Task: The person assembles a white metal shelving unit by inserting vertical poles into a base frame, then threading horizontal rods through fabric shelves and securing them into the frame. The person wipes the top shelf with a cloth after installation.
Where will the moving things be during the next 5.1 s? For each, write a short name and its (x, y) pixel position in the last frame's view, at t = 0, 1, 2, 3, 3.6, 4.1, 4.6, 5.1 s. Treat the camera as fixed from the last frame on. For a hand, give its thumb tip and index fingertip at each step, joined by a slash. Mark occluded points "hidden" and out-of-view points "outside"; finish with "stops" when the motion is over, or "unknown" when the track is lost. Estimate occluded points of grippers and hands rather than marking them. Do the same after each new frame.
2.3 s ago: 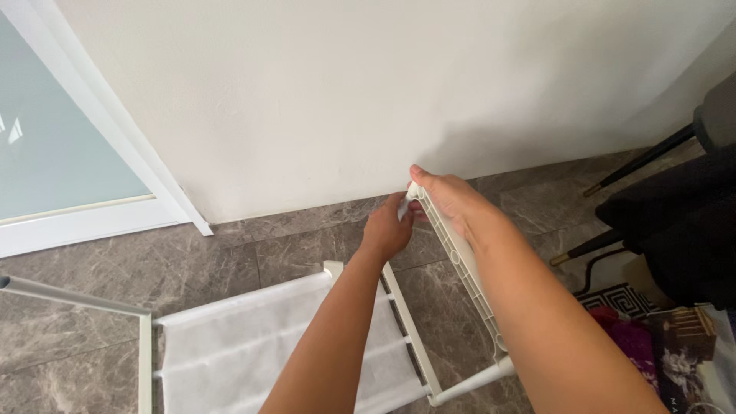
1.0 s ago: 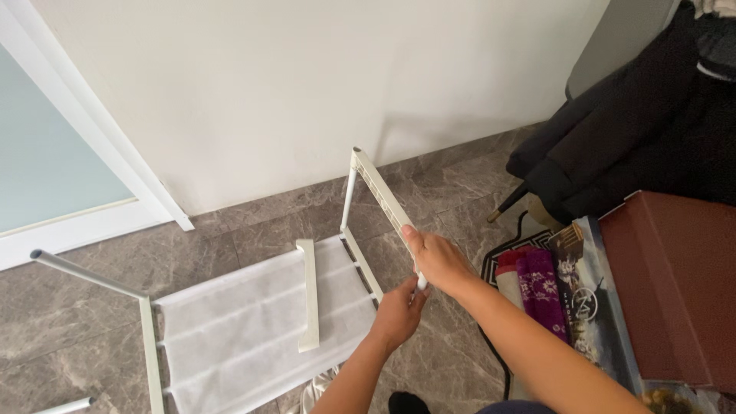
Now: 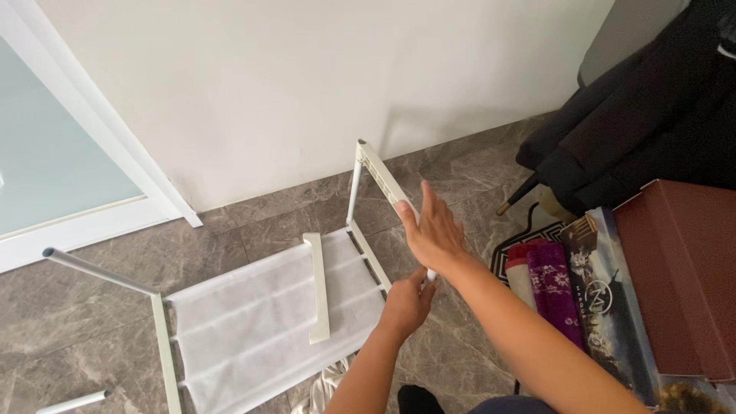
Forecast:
cream plastic crossbar: (393, 195) (402, 215) stops
cream plastic crossbar: (319, 287) (319, 287) (219, 277) (27, 360) (28, 368) (25, 383) (12, 341) (73, 346)
left hand: (435, 286)/(431, 275) (326, 319)/(324, 313) (144, 334)/(150, 321) outside outside outside outside outside/(105, 412)
right hand: (401, 203)/(427, 182) (329, 264)/(336, 257) (239, 285)/(245, 289) (20, 412)/(39, 393) outside/(37, 406) (26, 410)/(26, 400) outside (26, 413)/outside

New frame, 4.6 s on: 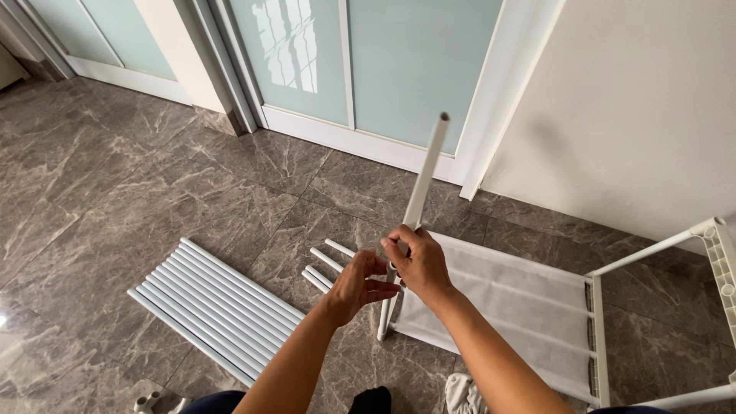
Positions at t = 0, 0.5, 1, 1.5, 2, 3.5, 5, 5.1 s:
cream plastic crossbar: (422, 190) (448, 214) (440, 204) (434, 205) (427, 202) (400, 200) (409, 205) (413, 203)
left hand: (370, 249)/(394, 269) (388, 250)/(399, 265) (390, 249)/(399, 264) (386, 254)/(394, 256) (428, 192)/(419, 212) (401, 188)/(406, 210) (373, 228)/(403, 255) (379, 247)/(412, 270)
right hand: (383, 241)/(389, 243) (392, 233)/(397, 250) (396, 242)/(390, 239) (393, 243)/(389, 246) (387, 252)/(385, 258) (418, 170)/(417, 168) (419, 186)/(427, 214) (410, 211)/(421, 230)

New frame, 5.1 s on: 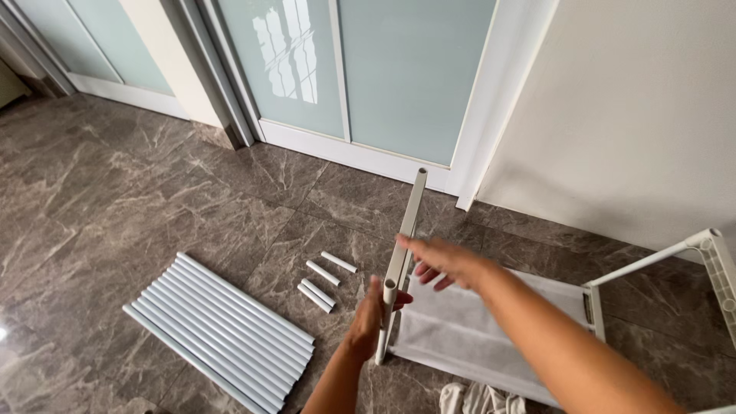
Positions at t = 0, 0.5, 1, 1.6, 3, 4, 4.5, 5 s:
cream plastic crossbar: (406, 228) (410, 238) (407, 236) (403, 281) (411, 220) (408, 226) (407, 223) (406, 220)
left hand: (370, 276)/(406, 298) (382, 288)/(407, 292) (380, 287)/(406, 303) (386, 292)/(403, 314) (373, 287)/(396, 296) (409, 230)/(397, 250) (406, 227)/(398, 254) (402, 227)/(394, 254)
right hand: (402, 238)/(415, 256) (391, 277)/(386, 298) (387, 279)/(388, 299) (371, 216)/(391, 178) (360, 240)/(368, 244) (388, 290)/(376, 283) (378, 292)/(378, 312) (385, 287)/(373, 306)

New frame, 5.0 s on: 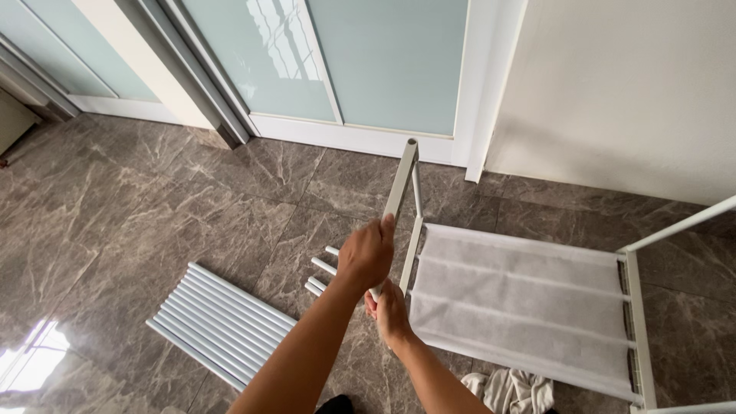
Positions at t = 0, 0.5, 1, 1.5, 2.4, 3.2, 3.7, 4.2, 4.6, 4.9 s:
cream plastic crossbar: (393, 207) (395, 208) (395, 205) (399, 217) (405, 214) (408, 198) (410, 198) (400, 197) stops
left hand: (389, 215)/(386, 245) (391, 216)/(388, 240) (389, 214)/(390, 243) (351, 238)/(391, 252) (392, 280)/(412, 285) (416, 225)/(400, 199) (414, 225)/(398, 200) (340, 261)/(361, 262) (372, 290)/(395, 292) (388, 304)/(393, 299)
right hand: (383, 277)/(373, 299) (384, 279)/(375, 301) (384, 278)/(374, 302) (436, 241)/(425, 251) (342, 238)/(360, 208) (389, 141)/(406, 120) (399, 154)/(415, 136) (350, 169)/(365, 120) (359, 226)/(369, 199) (394, 319)/(394, 296)

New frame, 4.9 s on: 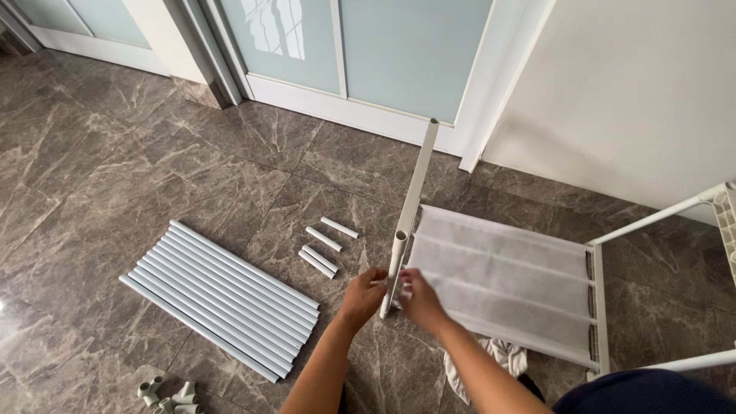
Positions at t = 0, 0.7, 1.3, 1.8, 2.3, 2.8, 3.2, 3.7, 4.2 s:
long white metal pole: (245, 263) (245, 263) (245, 263) (245, 263) (237, 266) (192, 180) (415, 32) (517, 15) (536, 4)
left hand: (388, 280)/(390, 277) (400, 264)/(389, 264) (332, 245)/(332, 243) (264, 292)/(271, 299) (268, 298)/(274, 304) (263, 239)/(261, 236) (354, 172)/(365, 177) (398, 237)/(400, 224) (418, 222)/(406, 205)
right hand: (392, 294)/(392, 274) (384, 284)/(386, 283) (348, 221)/(344, 224) (299, 300)/(300, 300) (309, 306)/(311, 303) (292, 285)/(293, 270) (378, 189)/(389, 178) (414, 188)/(421, 177) (438, 153)/(446, 146)

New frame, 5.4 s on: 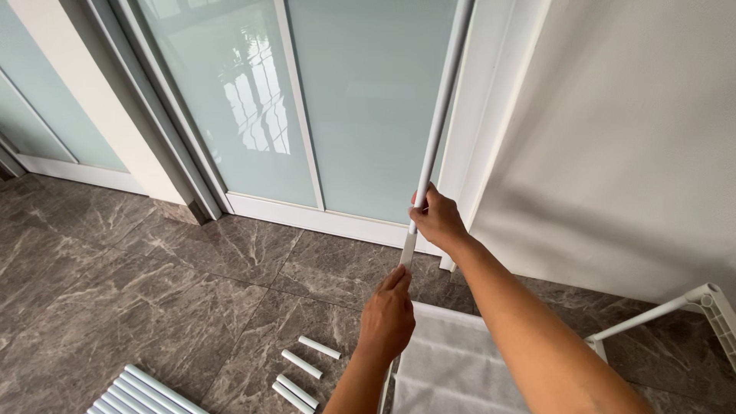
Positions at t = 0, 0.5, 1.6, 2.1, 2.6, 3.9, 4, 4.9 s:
long white metal pole: (439, 115) (431, 102) hidden hidden (435, 144) stops
long white metal pole: (170, 393) (170, 393) (170, 393) (199, 406) (88, 261) outside outside outside
left hand: (403, 293)/(407, 273) (405, 294)/(407, 273) outside outside (210, 341)/(211, 330) outside outside outside
right hand: (411, 209)/(416, 203) (406, 215)/(414, 209) outside outside (262, 407)/(268, 388) outside outside (711, 248)/(720, 238)

